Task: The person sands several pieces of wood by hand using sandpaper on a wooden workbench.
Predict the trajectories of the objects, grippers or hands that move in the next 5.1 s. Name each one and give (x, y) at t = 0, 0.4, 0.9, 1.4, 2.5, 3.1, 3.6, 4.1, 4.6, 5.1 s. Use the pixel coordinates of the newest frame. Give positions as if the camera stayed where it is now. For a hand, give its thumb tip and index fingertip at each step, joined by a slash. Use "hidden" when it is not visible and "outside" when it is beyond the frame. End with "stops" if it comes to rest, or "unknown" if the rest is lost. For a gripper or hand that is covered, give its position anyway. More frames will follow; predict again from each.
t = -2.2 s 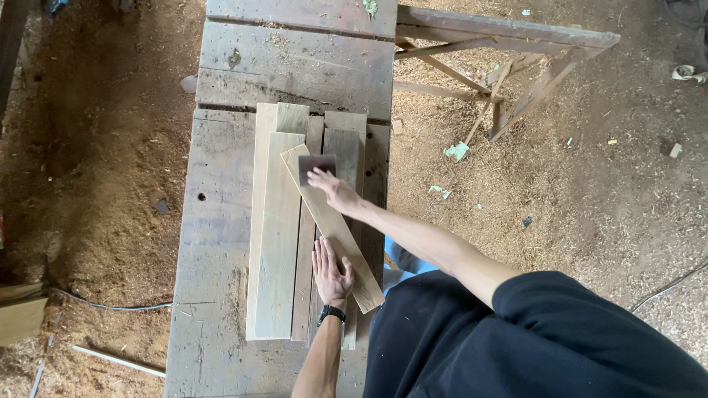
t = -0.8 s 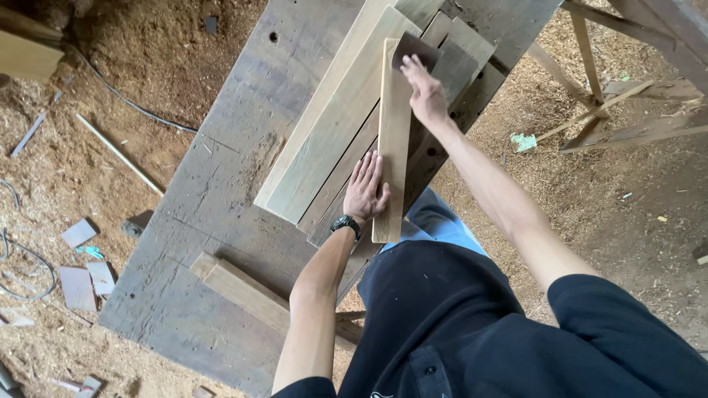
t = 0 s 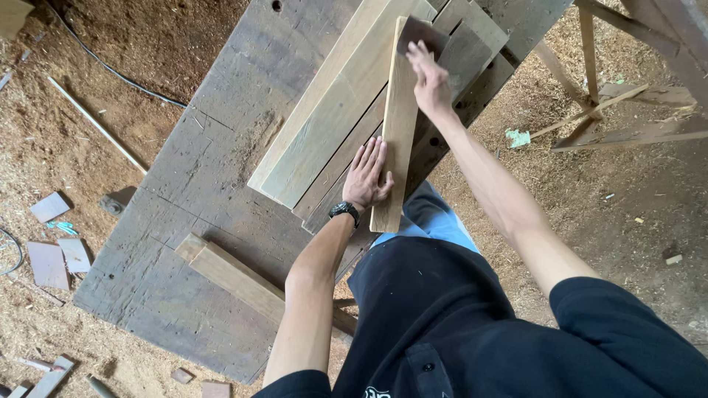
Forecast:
dark brown sandpaper square: (421, 40) (415, 144) (427, 27) (411, 92) (424, 36) (427, 62) (423, 130) (424, 35) (414, 125) (411, 93)
short light wooden plank: (398, 125) (402, 120) (401, 123) (401, 121) (400, 135) stops
right hand: (420, 75)/(413, 60) (412, 164)/(404, 155) (421, 55)/(409, 42) (417, 119)/(406, 100) (421, 62)/(419, 37) (424, 89)/(414, 69) (422, 155)/(411, 139) (419, 61)/(409, 48) (418, 149)/(406, 136) (410, 119)/(398, 102)

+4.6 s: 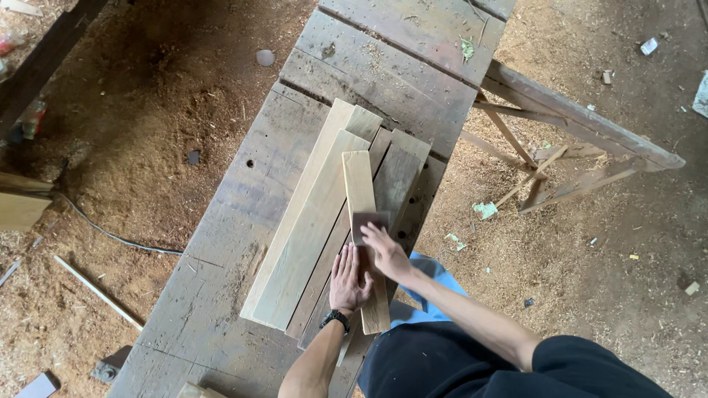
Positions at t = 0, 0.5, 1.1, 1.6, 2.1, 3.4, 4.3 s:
dark brown sandpaper square: (371, 228) (362, 203) (348, 159) (341, 177) (346, 200) (338, 165) (357, 205)
short light wooden plank: (366, 242) (364, 240) (364, 240) (366, 239) (368, 237) (364, 224) (368, 220)
left hand: (367, 274)/(354, 246) (365, 271)/(352, 244) (364, 271)/(361, 243) (367, 271)/(370, 246) (367, 267)/(370, 244) (370, 261)/(371, 237) (377, 256)/(372, 235)
right hand: (379, 247)/(366, 238) (367, 223)/(353, 211) (350, 180)/(339, 172) (350, 199)/(336, 192) (357, 213)/(342, 209) (350, 181)/(335, 174) (370, 218)/(353, 214)

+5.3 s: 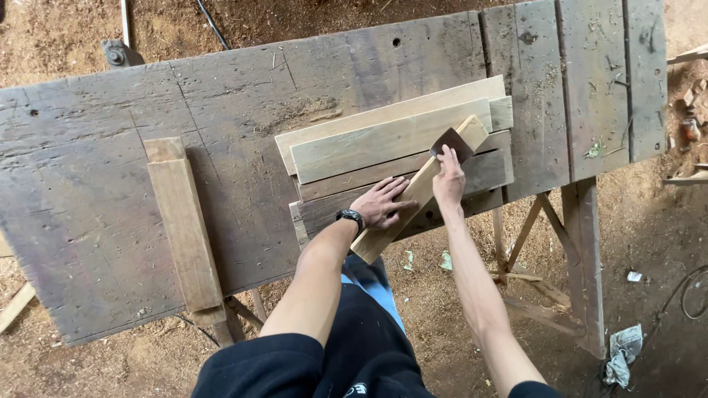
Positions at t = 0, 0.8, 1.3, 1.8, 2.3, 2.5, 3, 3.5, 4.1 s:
dark brown sandpaper square: (451, 148) (424, 162) (425, 154) (429, 140) (429, 153) (408, 176) (416, 158) (427, 155) (419, 156)
short light wooden plank: (420, 190) (422, 177) (420, 176) (414, 177) (412, 190) (408, 183) (408, 181) (410, 177) (405, 172)
left hand: (397, 216)/(418, 201) (397, 207)/(415, 191) (394, 205)/(411, 189) (389, 201)/(407, 187) (387, 209)/(405, 196) (383, 205)/(400, 192) (374, 234)/(388, 204) (366, 235)/(379, 202) (352, 220)/(376, 195)
right hand: (446, 167)/(444, 146) (423, 189)/(415, 171) (422, 179)/(421, 152) (419, 161)/(422, 144) (416, 168)/(420, 152) (397, 198)/(402, 179) (405, 175)/(402, 163) (414, 172)/(410, 161) (411, 173)/(402, 160)

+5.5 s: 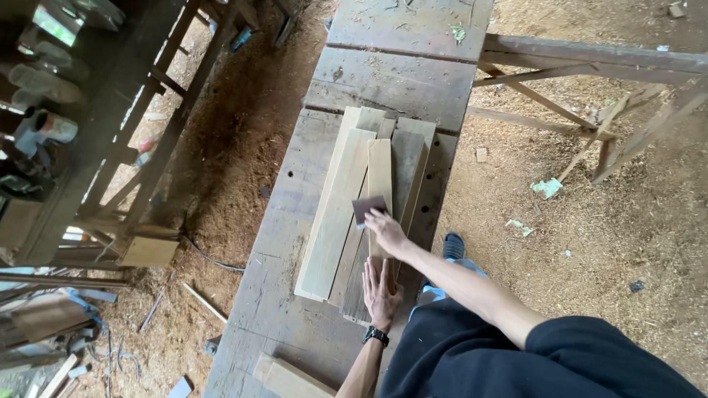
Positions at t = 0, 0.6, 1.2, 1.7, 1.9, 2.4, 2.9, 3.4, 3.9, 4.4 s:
dark brown sandpaper square: (370, 210) (370, 210) (369, 204) (375, 227) (372, 222) (367, 212) (373, 225) (370, 233) (368, 235) (363, 238)
short light wooden plank: (381, 217) (382, 215) (380, 213) (377, 218) (378, 223) (372, 206) (377, 209) (374, 216) (373, 232) (366, 245)
left hand: (396, 283)/(383, 256) (396, 284)/(383, 257) (395, 282)/(382, 256) (395, 283)/(379, 256) (397, 291)/(381, 262) (391, 277)/(376, 252) (395, 283)/(381, 259) (393, 286)/(376, 264) (382, 311)/(374, 281) (384, 323)/(370, 296)
right hand: (378, 224)/(364, 222) (380, 226)/(365, 223) (377, 217)/(364, 216) (378, 243)/(372, 238) (374, 238)/(369, 237) (374, 230)/(364, 227) (383, 246)/(371, 240) (373, 254)/(366, 246) (381, 257)/(364, 251) (377, 262)/(359, 254)

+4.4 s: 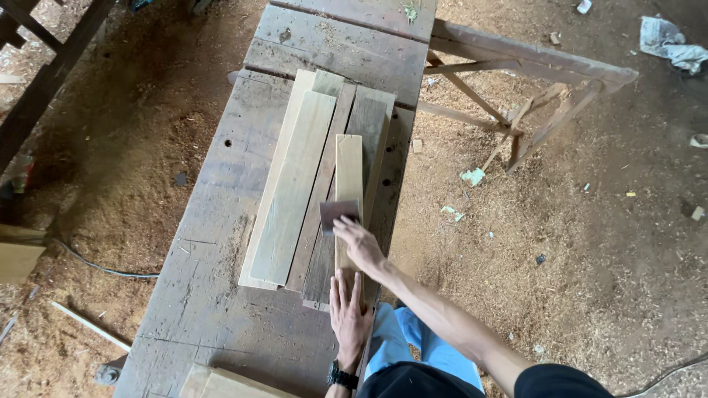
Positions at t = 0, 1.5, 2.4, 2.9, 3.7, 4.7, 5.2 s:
dark brown sandpaper square: (340, 216) (335, 219) (343, 184) (342, 195) (349, 174) (351, 198) (352, 205)
short light wooden plank: (348, 219) (347, 224) (358, 199) (359, 191) (360, 192) (370, 183) (373, 176)
left hand: (367, 304)/(356, 273) (361, 305)/(351, 276) (367, 275)/(367, 250) (366, 275)/(368, 249) (372, 270)/(370, 246) (360, 212)/(362, 200) (361, 222)/(367, 201)
right hand: (353, 242)/(335, 233) (348, 245)/(328, 236) (352, 199)/(338, 196) (353, 214)/(345, 217) (356, 193)/(342, 183) (383, 202)/(391, 205) (366, 232)/(369, 238)

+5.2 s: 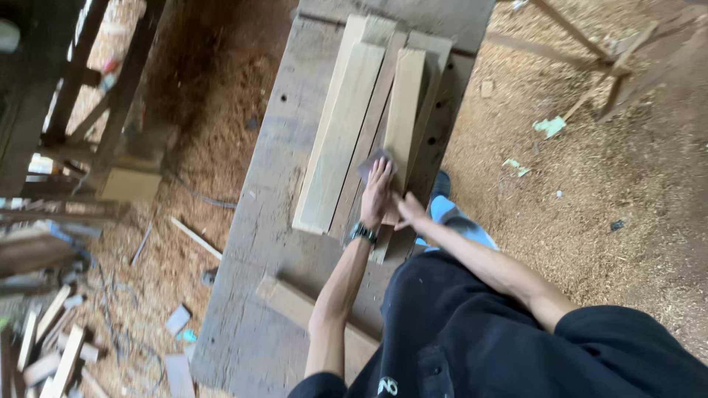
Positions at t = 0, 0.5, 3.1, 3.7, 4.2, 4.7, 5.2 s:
dark brown sandpaper square: (375, 167) (375, 173) (324, 211) (360, 219) (364, 175) (371, 123) (367, 125)
short light wooden plank: (402, 130) (396, 144) (390, 157) (373, 146) (376, 152) stops
left hand: (385, 184)/(391, 163) (386, 185)/(389, 167) (333, 231)/(328, 219) (376, 232)/(374, 218) (383, 186)/(378, 171) (385, 134)/(386, 121) (378, 142)/(382, 122)
right hand: (393, 191)/(398, 194) (383, 226)/(383, 229) (394, 97)/(396, 89) (384, 128)/(388, 111) (393, 207)/(399, 199) (361, 228)/(362, 206) (348, 205)/(346, 187)

